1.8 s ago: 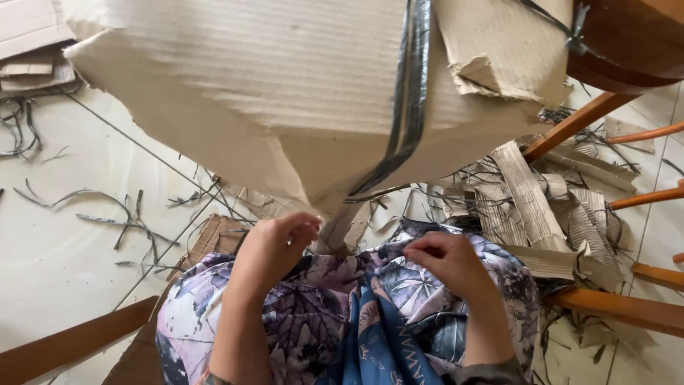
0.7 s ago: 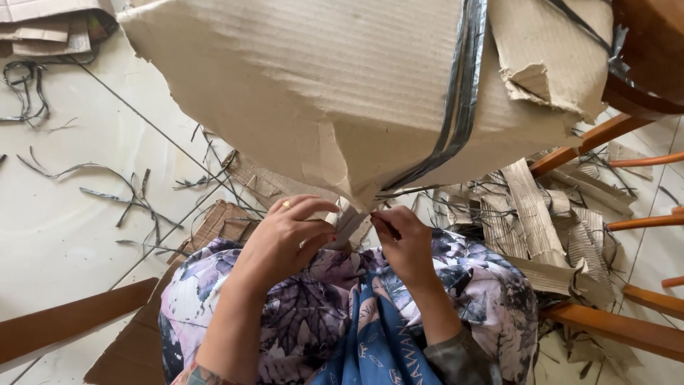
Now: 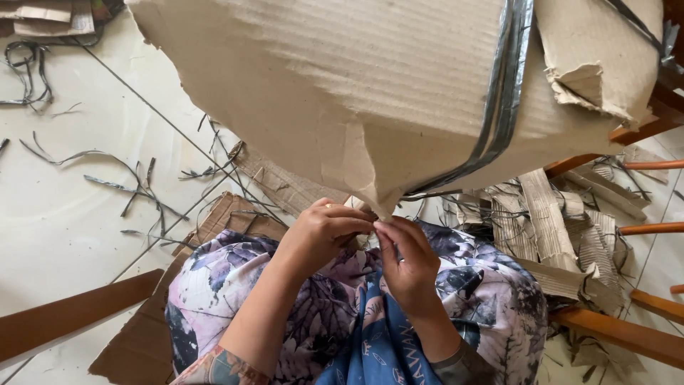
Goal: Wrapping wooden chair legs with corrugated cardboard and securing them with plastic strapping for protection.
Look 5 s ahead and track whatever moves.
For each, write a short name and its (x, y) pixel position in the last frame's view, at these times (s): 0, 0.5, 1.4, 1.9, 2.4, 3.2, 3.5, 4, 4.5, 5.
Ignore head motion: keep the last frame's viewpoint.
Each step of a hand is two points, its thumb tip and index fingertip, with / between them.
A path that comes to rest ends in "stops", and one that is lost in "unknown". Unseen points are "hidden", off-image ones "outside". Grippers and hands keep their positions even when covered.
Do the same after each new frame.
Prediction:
short black plastic strap: (373, 222) (366, 218) (347, 219) (343, 196) (355, 202) (352, 201) (356, 210) (348, 200) stops
left hand: (362, 228)/(370, 229) (352, 238)/(355, 237) (328, 204)/(328, 208) (318, 175)/(330, 183) (339, 215)/(342, 226) (349, 201)/(353, 205) (355, 199)/(351, 204) (345, 208)/(351, 210) (345, 206)/(346, 210) (338, 218)/(332, 190)
right hand: (376, 229)/(373, 221) (369, 221)/(370, 220) (360, 227)/(347, 238) (351, 234)/(345, 238) (363, 236)/(358, 236) (358, 236)/(354, 235) (361, 236)/(356, 234) (347, 227)/(344, 220) (345, 212)/(349, 209) (350, 211)/(347, 206)

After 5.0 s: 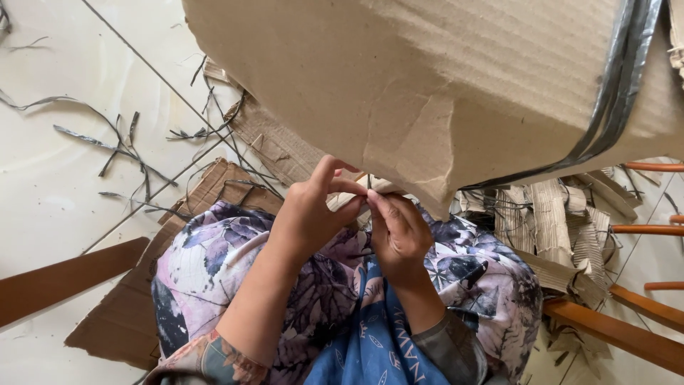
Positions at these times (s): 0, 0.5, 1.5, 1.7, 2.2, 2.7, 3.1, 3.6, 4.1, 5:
long black plastic strap: hidden hidden hidden hidden hidden hidden hidden (464, 211) (449, 198) (378, 191)
left hand: (357, 205)/(353, 173) (356, 200)/(340, 159) (331, 181)/(318, 172) (352, 255)/(333, 247) (352, 284)/(349, 276) (366, 279)/(374, 272) (359, 264)/(364, 262) (361, 264)/(363, 250) (354, 260)/(347, 259) (341, 191)/(328, 184)
right hand: (372, 199)/(370, 193) (363, 198)/(364, 196) (412, 234)/(416, 215) (416, 263)/(415, 242) (449, 262)/(449, 244) (472, 245)/(483, 243) (466, 218)/(479, 212) (468, 226)/(462, 216) (453, 207)/(453, 201) (392, 188)/(399, 203)

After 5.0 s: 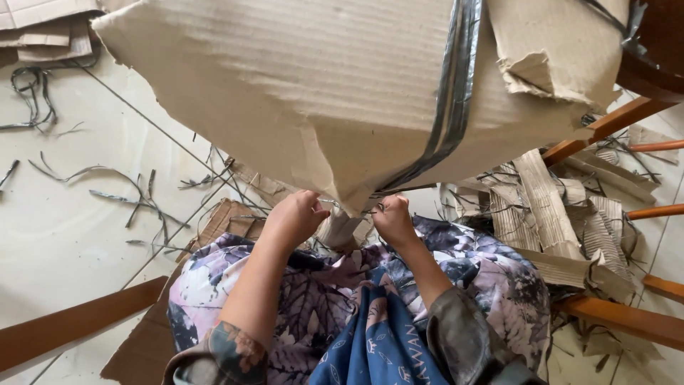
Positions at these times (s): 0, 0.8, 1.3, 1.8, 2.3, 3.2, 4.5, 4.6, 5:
long black plastic strap: (361, 212) (361, 211) (353, 237) (348, 239) (343, 236) (323, 224) (353, 230) (351, 230) (340, 228)
left hand: (327, 216)/(316, 212) (329, 227)/(325, 225) (351, 236)/(349, 234) (347, 242)/(344, 246) (342, 248)/(340, 251) (309, 189)/(316, 198) (349, 230)/(341, 225) (349, 231)/(341, 232) (345, 219)/(343, 220)
right hand: (374, 207)/(383, 220) (374, 210)/(372, 212) (340, 255)/(339, 252) (350, 239)/(349, 235) (346, 231)/(349, 239) (313, 264)/(320, 259) (353, 244)/(356, 255) (354, 244)/(356, 259) (334, 240)/(332, 259)

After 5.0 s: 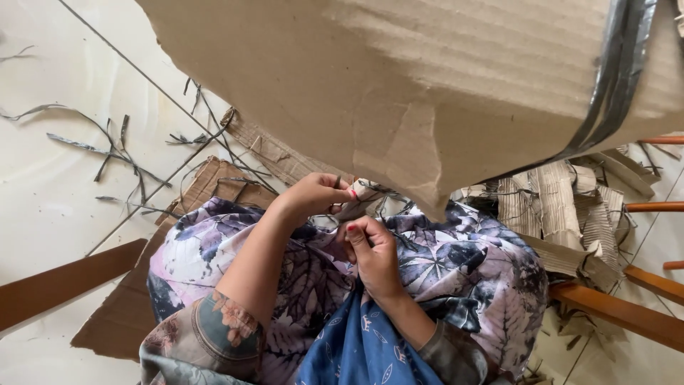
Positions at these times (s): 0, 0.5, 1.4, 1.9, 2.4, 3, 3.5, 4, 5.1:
long black plastic strap: (351, 206) (347, 209) (354, 207) (354, 203) (356, 202) (355, 203) (358, 205) (353, 206) (388, 197)
left hand: (354, 196)/(350, 196) (351, 197)/(348, 199) (351, 207)/(351, 204) (350, 207)/(351, 201) (352, 207)/(343, 209) (353, 196)/(350, 197) (347, 210)/(351, 207) (349, 187)/(347, 185) (332, 195)/(329, 196)
right hand: (348, 222)/(342, 241) (315, 227)/(320, 232) (374, 207)/(366, 212) (352, 205)/(350, 203) (359, 207)/(359, 202) (359, 209)/(370, 208) (363, 209)/(367, 206) (351, 226)/(349, 229) (399, 194)/(400, 188)

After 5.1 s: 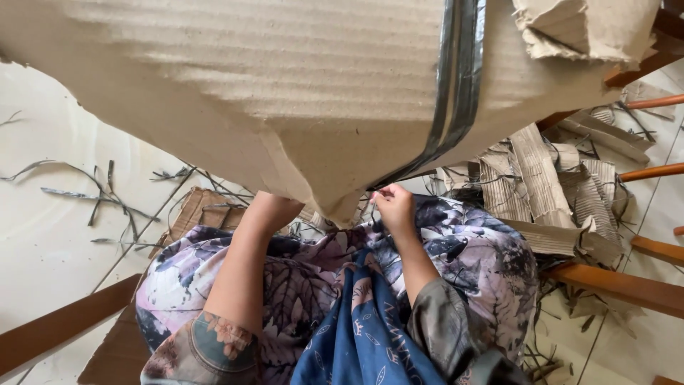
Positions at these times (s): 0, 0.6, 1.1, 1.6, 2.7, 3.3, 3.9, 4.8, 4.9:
long black plastic strap: (363, 200) (324, 208) (330, 223) (325, 217) (317, 230) (314, 243) (309, 228) (318, 227) (317, 228)
left hand: (306, 208)/(304, 209) (313, 207)/(311, 209) (318, 225)/(315, 221) (321, 214)/(314, 212) (316, 244)/(317, 240) (305, 244)/(306, 258) (273, 195)/(281, 202) (311, 223)/(313, 222) (315, 223)/(316, 219)
right hand: (376, 196)/(376, 190) (361, 195)/(359, 194) (345, 226)/(341, 223) (329, 226)/(328, 225) (317, 231)/(320, 242) (317, 245)/(326, 249) (320, 245)/(325, 245) (330, 234)/(329, 240) (324, 244)/(321, 252)

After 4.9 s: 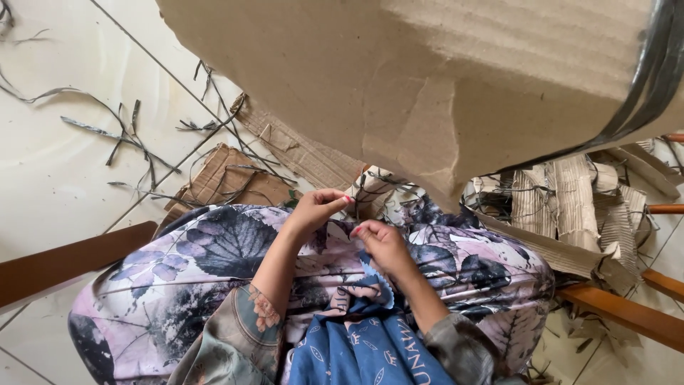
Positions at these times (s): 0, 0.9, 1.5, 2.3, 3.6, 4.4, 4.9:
long black plastic strap: (355, 207) (352, 211) (350, 208) (352, 207) (356, 199) (360, 209) (366, 192)
left hand: (354, 201)/(354, 198) (355, 218)/(353, 203) (349, 214)/(351, 201) (345, 214)/(345, 214) (347, 201)/(349, 199) (346, 188)/(347, 188) (370, 223)/(361, 174)
right hand: (359, 225)/(354, 232) (359, 247)/(360, 246) (349, 214)/(350, 208) (354, 210)/(356, 204) (354, 213)/(357, 203) (373, 239)/(372, 246) (395, 201)/(411, 180)

